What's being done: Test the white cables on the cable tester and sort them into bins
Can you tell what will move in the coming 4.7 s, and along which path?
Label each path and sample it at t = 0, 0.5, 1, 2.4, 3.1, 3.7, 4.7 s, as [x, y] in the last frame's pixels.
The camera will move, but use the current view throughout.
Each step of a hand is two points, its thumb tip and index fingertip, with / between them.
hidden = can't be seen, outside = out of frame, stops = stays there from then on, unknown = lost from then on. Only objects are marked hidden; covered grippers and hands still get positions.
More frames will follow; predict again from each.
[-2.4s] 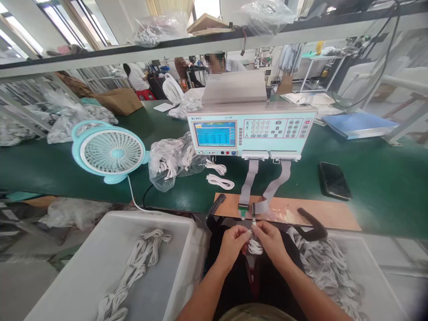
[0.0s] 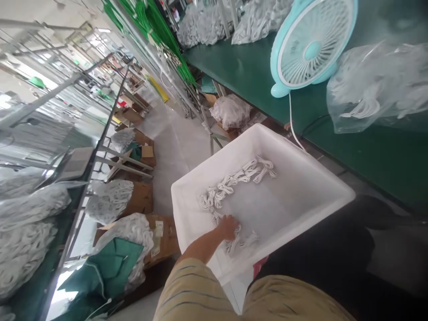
coiled white cable: hidden hidden [254, 190] outside outside outside outside
coiled white cable: hidden hidden [248, 200] outside outside outside outside
left hand: [239, 239]/[241, 230] [248, 248]/[243, 237] [253, 189]/[247, 186] outside outside outside outside

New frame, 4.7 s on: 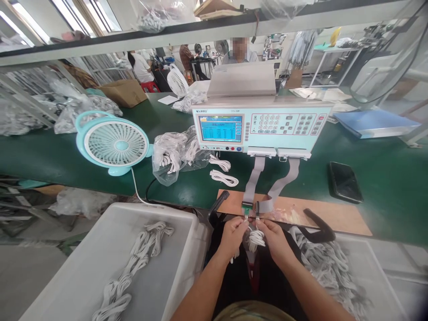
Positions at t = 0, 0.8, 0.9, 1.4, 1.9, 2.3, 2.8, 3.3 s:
coiled white cable: [256, 239] [257, 238] [257, 239] [263, 259] hidden hidden hidden hidden
coiled white cable: [235, 254] [237, 257] [238, 258] [248, 273] [268, 264] [276, 297] [259, 276] [262, 250]
left hand: [248, 221]/[248, 234] [250, 217]/[249, 229] [249, 217]/[249, 229] [256, 229]/[257, 238] [273, 237]/[272, 248] [265, 264]/[269, 254] [255, 251]/[256, 256] [257, 236]/[258, 236]
right hand: [258, 221]/[254, 228] [257, 222]/[252, 226] [256, 225]/[252, 227] [264, 235]/[265, 246] [272, 295]/[262, 293] [270, 277]/[270, 287] [266, 267]/[258, 258] [264, 234]/[265, 241]

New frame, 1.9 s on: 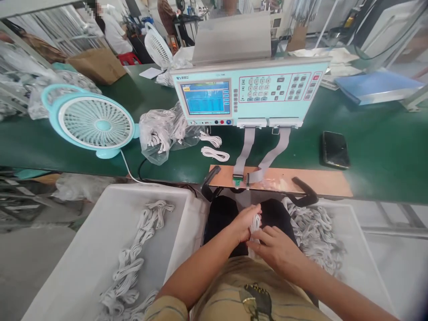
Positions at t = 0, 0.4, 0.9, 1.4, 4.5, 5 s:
coiled white cable: [255, 226] [260, 249] [247, 235] [250, 214] hidden [245, 210]
coiled white cable: hidden hidden hidden hidden [124, 267] [224, 219]
left hand: [262, 204]/[260, 213] [253, 226]/[257, 218] [244, 216]/[246, 220] [246, 203]/[247, 203] [130, 265]/[127, 267] [227, 213]/[231, 197]
right hand: [258, 248]/[249, 247] [256, 235]/[257, 242] [253, 227]/[246, 221] [253, 201]/[253, 207] unknown

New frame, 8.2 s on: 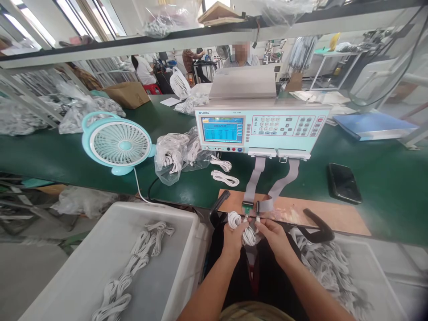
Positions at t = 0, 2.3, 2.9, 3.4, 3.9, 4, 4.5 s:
coiled white cable: [234, 221] [293, 269] [282, 265] [270, 262] [259, 277] [259, 277] [260, 270]
left hand: [249, 222]/[249, 220] [302, 293]/[291, 267] [275, 255]/[274, 264] [261, 252]/[264, 259] [261, 252]/[263, 258] [261, 252]/[262, 258] [259, 249]/[259, 255]
right hand: [256, 222]/[256, 229] [307, 270]/[299, 253] [284, 272]/[280, 258] [274, 275]/[265, 271] [264, 269]/[258, 270] [264, 272]/[257, 270] [267, 258]/[268, 262]

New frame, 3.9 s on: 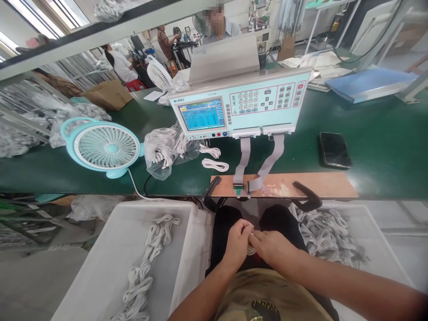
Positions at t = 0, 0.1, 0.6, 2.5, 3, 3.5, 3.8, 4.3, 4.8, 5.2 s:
coiled white cable: [251, 247] [252, 247] [252, 241] hidden hidden [245, 210] [247, 212] [280, 238] hidden hidden
coiled white cable: hidden hidden hidden hidden hidden hidden [219, 219] [243, 245] [268, 236] [269, 223]
coiled white cable: hidden hidden hidden hidden hidden hidden [212, 229] [237, 231] [252, 256] [232, 249]
left hand: [251, 226]/[254, 231] [252, 226]/[254, 231] [249, 224]/[251, 229] [164, 214]/[170, 212] [166, 225]/[160, 225] unknown
right hand: [257, 240]/[252, 241] [257, 242]/[251, 242] [258, 230]/[259, 234] unknown

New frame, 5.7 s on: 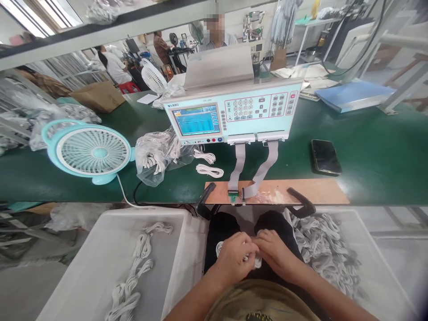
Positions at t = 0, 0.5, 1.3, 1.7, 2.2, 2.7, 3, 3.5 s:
coiled white cable: [257, 259] [244, 226] [241, 225] [239, 224] [238, 225] [242, 230] [292, 246] hidden
coiled white cable: [220, 249] [236, 249] [227, 243] [230, 243] [226, 242] [234, 247] [242, 253] [245, 231]
left hand: [253, 252]/[261, 253] [242, 216]/[240, 219] [234, 210]/[237, 217] [234, 208]/[239, 210] [234, 204]/[235, 213] [236, 208]/[236, 217] [233, 217]/[240, 225] [251, 233]/[249, 228]
right hand: [258, 247]/[251, 249] [245, 212]/[246, 218] [241, 207]/[243, 214] [240, 207]/[240, 212] [239, 208]/[239, 212] [238, 212]/[242, 218] [281, 231]/[289, 237] [255, 229]/[253, 234]

